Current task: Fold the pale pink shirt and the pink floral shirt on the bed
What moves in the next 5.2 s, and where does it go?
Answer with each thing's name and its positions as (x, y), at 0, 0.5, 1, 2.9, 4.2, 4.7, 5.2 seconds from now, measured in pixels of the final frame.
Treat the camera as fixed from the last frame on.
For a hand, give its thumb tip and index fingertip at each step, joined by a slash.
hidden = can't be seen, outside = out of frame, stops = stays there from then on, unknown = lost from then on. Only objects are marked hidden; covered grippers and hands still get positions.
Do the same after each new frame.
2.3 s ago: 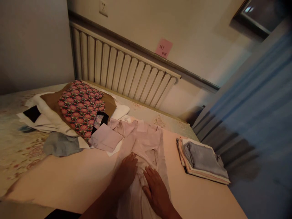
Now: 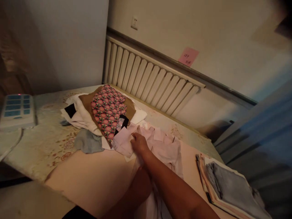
pale pink shirt: (161, 159) (160, 160) (162, 173) (165, 187) (164, 194) (174, 198) (169, 189)
right hand: (133, 140)/(131, 136) (132, 144)/(130, 143) (173, 114)/(173, 113) outside outside unknown

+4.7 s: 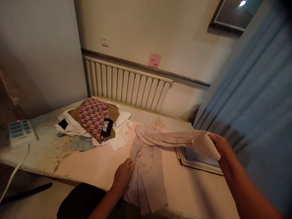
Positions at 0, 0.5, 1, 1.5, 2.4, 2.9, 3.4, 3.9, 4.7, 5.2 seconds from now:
pale pink shirt: (147, 165) (148, 163) (146, 154) (144, 149) (142, 148) (145, 155) (144, 158) (144, 159) (149, 161) (150, 161)
left hand: (131, 164)/(132, 167) (140, 177)/(143, 176) (133, 156)/(136, 159) (135, 157)/(138, 160) (134, 156)/(137, 158) (133, 155)/(136, 157) (131, 154)/(135, 153) (134, 158)/(137, 153) stops

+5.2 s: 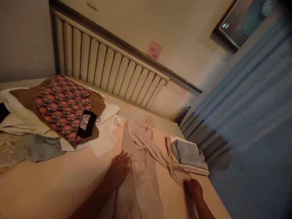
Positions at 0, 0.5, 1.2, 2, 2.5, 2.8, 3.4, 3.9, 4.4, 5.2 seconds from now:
right hand: (186, 179)/(188, 182) (191, 145)/(190, 146) (165, 188)/(161, 184) (178, 156)/(179, 156) (202, 144)/(202, 142) (203, 145)/(204, 144) (190, 143)/(188, 143) (144, 210)/(142, 218) (149, 216)/outside (175, 182)/(174, 190)

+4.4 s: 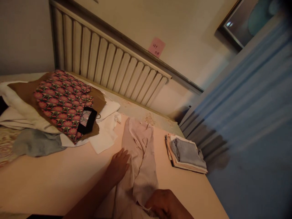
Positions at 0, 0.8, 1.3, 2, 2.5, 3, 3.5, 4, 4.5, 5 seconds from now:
right hand: (149, 211)/(145, 215) (176, 179)/(175, 187) (202, 169)/(205, 166) (196, 174)/(195, 175) (190, 162)/(191, 164) outside (148, 213)/(148, 215) (150, 136)/(148, 138) (135, 147)/(136, 139) (133, 149)/(135, 141)

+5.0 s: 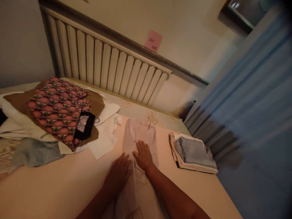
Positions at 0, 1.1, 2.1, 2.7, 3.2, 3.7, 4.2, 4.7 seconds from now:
pale pink shirt: (139, 165) (139, 165) (137, 171) (140, 176) (143, 169) (140, 162) (139, 163) (140, 171)
left hand: (128, 170)/(132, 162) outside/(133, 203) outside/(131, 201) (123, 214)/(140, 204) (135, 188)/(138, 187) (130, 174)/(127, 176) (119, 183)/(121, 176) (117, 192)/(115, 181)
right hand: (134, 152)/(136, 143) outside/(170, 209) (170, 212)/(163, 207) outside/(164, 217) (176, 192)/(173, 199) (160, 170)/(163, 176) (164, 187)/(161, 186) (166, 193)/(162, 188)

